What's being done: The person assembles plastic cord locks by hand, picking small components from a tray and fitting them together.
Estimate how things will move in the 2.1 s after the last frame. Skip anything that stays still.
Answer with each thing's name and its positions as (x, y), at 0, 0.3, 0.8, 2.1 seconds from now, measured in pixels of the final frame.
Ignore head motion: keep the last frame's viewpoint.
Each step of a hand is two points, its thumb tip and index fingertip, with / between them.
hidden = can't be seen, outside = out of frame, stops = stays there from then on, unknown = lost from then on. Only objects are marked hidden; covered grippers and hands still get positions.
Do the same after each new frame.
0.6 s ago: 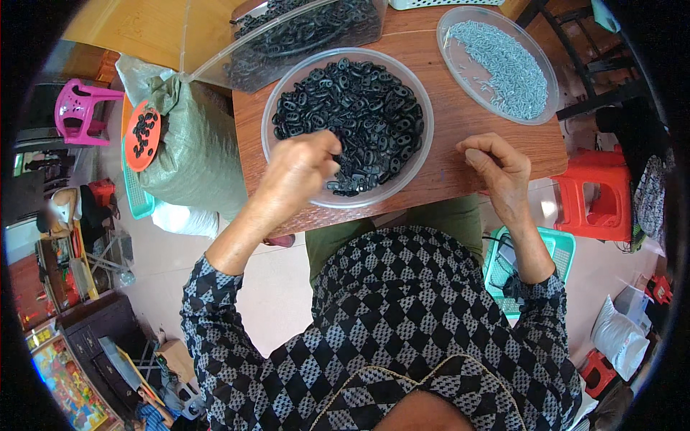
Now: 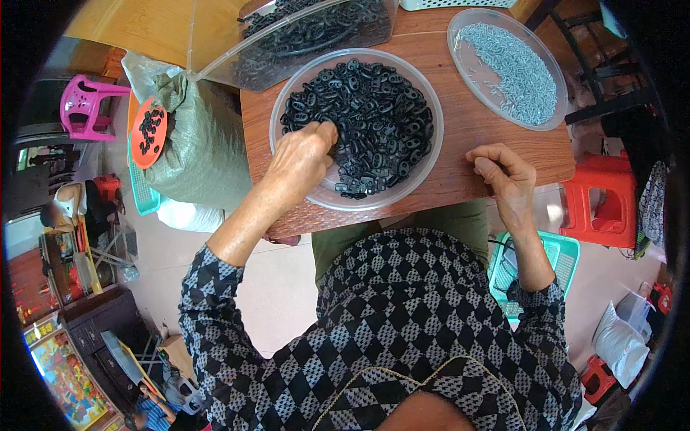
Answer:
small black plastic cord lock part: hidden (326, 178) hidden (381, 158)
left hand: (320, 161)/(328, 143) (322, 132)/(324, 113) (328, 167)/(328, 151) (377, 166)/(371, 142)
right hand: (479, 163)/(472, 158) (484, 162)/(477, 157) (483, 164)/(476, 159) (402, 176)/(397, 170)

